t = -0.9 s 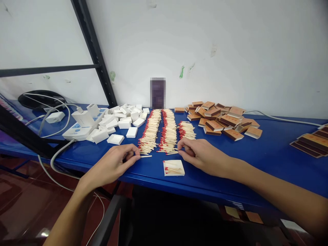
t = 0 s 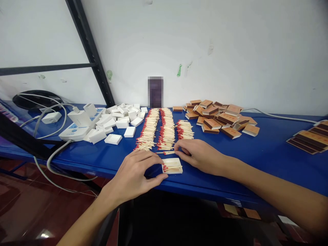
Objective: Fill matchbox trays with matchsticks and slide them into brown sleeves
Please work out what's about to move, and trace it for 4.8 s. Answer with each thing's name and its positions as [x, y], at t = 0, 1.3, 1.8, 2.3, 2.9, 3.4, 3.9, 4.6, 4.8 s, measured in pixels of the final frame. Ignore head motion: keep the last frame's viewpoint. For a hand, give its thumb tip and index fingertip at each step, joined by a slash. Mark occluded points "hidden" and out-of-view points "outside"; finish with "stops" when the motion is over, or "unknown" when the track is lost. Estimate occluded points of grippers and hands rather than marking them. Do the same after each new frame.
white matchbox tray: [172, 166] [166, 169] stops
red-tipped matchstick: [170, 153] [170, 153] [168, 162] hidden hidden hidden hidden hidden hidden
red-tipped matchstick: hidden [141, 155] [141, 155] [141, 155] [141, 155] [141, 155] [145, 154] [155, 159] [166, 168]
left hand: [166, 174]/[164, 165] [138, 152]/[138, 154] [137, 154]/[135, 158] [145, 154]/[145, 157] [139, 152]/[139, 155] [142, 154]/[141, 158] [141, 150]/[140, 154] [149, 159]/[150, 162] [160, 166]/[160, 166]
right hand: [177, 152]/[178, 155] [180, 153]/[182, 157] [175, 162]/[180, 167] [177, 154]/[179, 158] [167, 183]/[152, 163] [169, 177]/[160, 159] [176, 153]/[173, 154] [175, 153]/[173, 156] [176, 154]/[176, 157]

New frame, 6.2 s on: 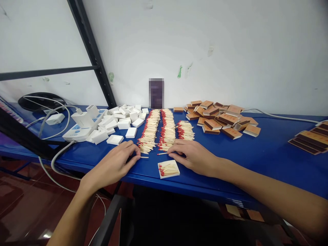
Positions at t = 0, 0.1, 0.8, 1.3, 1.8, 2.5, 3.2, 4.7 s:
red-tipped matchstick: [144, 157] [154, 161] hidden hidden hidden hidden hidden hidden
red-tipped matchstick: [163, 154] [163, 154] [167, 165] hidden hidden hidden hidden hidden
red-tipped matchstick: hidden hidden [144, 152] [143, 153] [166, 165] hidden hidden hidden
red-tipped matchstick: hidden hidden hidden hidden hidden [144, 152] [158, 159] hidden
red-tipped matchstick: hidden hidden hidden hidden hidden [169, 152] [171, 148] [172, 158]
left hand: [140, 155]/[140, 159] [148, 159]/[148, 162] [140, 152]/[139, 153] [140, 151]/[138, 156] [160, 164]/[158, 167] [139, 151]/[140, 153] [153, 157]/[152, 162] [140, 148]/[139, 150]
right hand: [171, 154]/[168, 157] [170, 154]/[169, 156] [176, 162]/[178, 166] [172, 175]/[173, 164] [170, 178]/[174, 165] [175, 151]/[177, 155] [176, 149]/[178, 153] [175, 156]/[179, 160]

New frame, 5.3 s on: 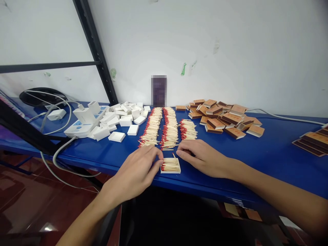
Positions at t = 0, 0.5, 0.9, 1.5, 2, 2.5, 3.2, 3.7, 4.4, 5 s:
red-tipped matchstick: [174, 156] [174, 158] [178, 157] [174, 149] [168, 149] [168, 151] [172, 160] [171, 162] hidden hidden
red-tipped matchstick: hidden hidden hidden hidden hidden hidden hidden [145, 150] [167, 160] hidden
left hand: [162, 161]/[161, 164] [140, 148]/[139, 149] [141, 148]/[139, 152] [148, 147]/[149, 148] [144, 148]/[145, 150] [144, 146]/[143, 150] [143, 148]/[144, 149] [140, 147]/[139, 151] [162, 158]/[164, 158] [166, 174]/[168, 156]
right hand: [175, 151]/[185, 160] [176, 155]/[171, 159] [176, 158]/[173, 160] [173, 152]/[169, 152] [177, 146]/[173, 149] [174, 150]/[176, 154] [177, 157]/[181, 162] [176, 158]/[181, 162] [173, 157]/[176, 163] [172, 163]/[175, 163]

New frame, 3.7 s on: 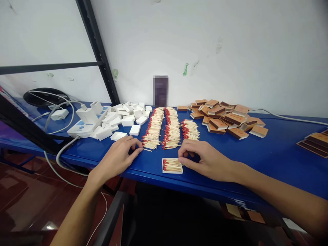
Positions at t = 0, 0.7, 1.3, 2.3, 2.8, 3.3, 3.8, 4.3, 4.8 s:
red-tipped matchstick: [147, 150] [170, 160] hidden hidden hidden hidden hidden hidden hidden
red-tipped matchstick: hidden hidden hidden [172, 152] [172, 162] hidden hidden hidden hidden
red-tipped matchstick: hidden hidden hidden [147, 152] [147, 152] [147, 152] [146, 151] [151, 152] [172, 160]
left hand: [142, 147]/[141, 151] [165, 158]/[166, 158] [169, 174]/[170, 156] [141, 144]/[141, 146] [140, 143]/[142, 145] [150, 147]/[151, 150] [143, 150]/[147, 149] [148, 150]/[148, 152] [168, 159]/[168, 158]
right hand: [178, 158]/[183, 162] [176, 157]/[178, 163] [174, 163]/[177, 164] [176, 150]/[178, 152] [177, 157]/[183, 161] [181, 147]/[184, 154] [179, 152]/[177, 156] [179, 153]/[177, 156] [181, 152]/[176, 152]

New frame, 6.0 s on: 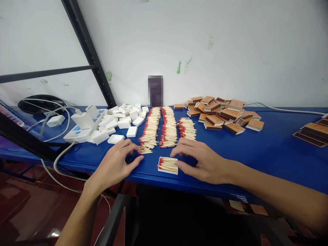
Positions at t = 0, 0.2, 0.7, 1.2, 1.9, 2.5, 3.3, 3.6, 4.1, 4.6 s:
red-tipped matchstick: [147, 152] [147, 152] [148, 154] [158, 159] hidden hidden hidden hidden hidden hidden
red-tipped matchstick: hidden hidden hidden hidden [146, 151] [160, 159] hidden hidden hidden hidden
red-tipped matchstick: hidden hidden hidden hidden hidden hidden [146, 152] [166, 159] hidden hidden
red-tipped matchstick: hidden hidden hidden hidden hidden hidden hidden hidden [147, 152] [170, 161]
left hand: [143, 155]/[141, 154] [144, 152]/[143, 151] [144, 153]/[143, 155] [151, 159]/[150, 161] [142, 152]/[141, 152] [155, 158]/[154, 162] [142, 149]/[141, 152] [161, 160]/[161, 163] [145, 152]/[147, 152] [168, 162]/[167, 163]
right hand: [178, 161]/[172, 159] [175, 177]/[166, 163] [174, 174]/[160, 170] [173, 174]/[170, 167] [173, 171]/[174, 168] [173, 171]/[171, 161] [173, 172]/[170, 160] stops

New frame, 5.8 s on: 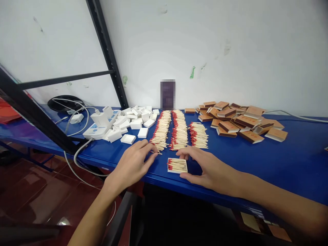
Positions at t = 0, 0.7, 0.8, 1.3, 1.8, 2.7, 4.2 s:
red-tipped matchstick: [159, 152] [177, 164] hidden hidden hidden hidden hidden
left hand: [157, 153]/[158, 154] [169, 155]/[171, 154] [159, 148]/[160, 147] [155, 148]/[154, 151] [167, 155]/[170, 155] [178, 162]/[179, 165] [173, 172]/[175, 157]
right hand: [182, 174]/[176, 158] [183, 175]/[176, 158] [182, 176]/[175, 155] [182, 176]/[175, 156] [183, 175]/[174, 154] [183, 175]/[175, 156] [190, 170]/[182, 157]

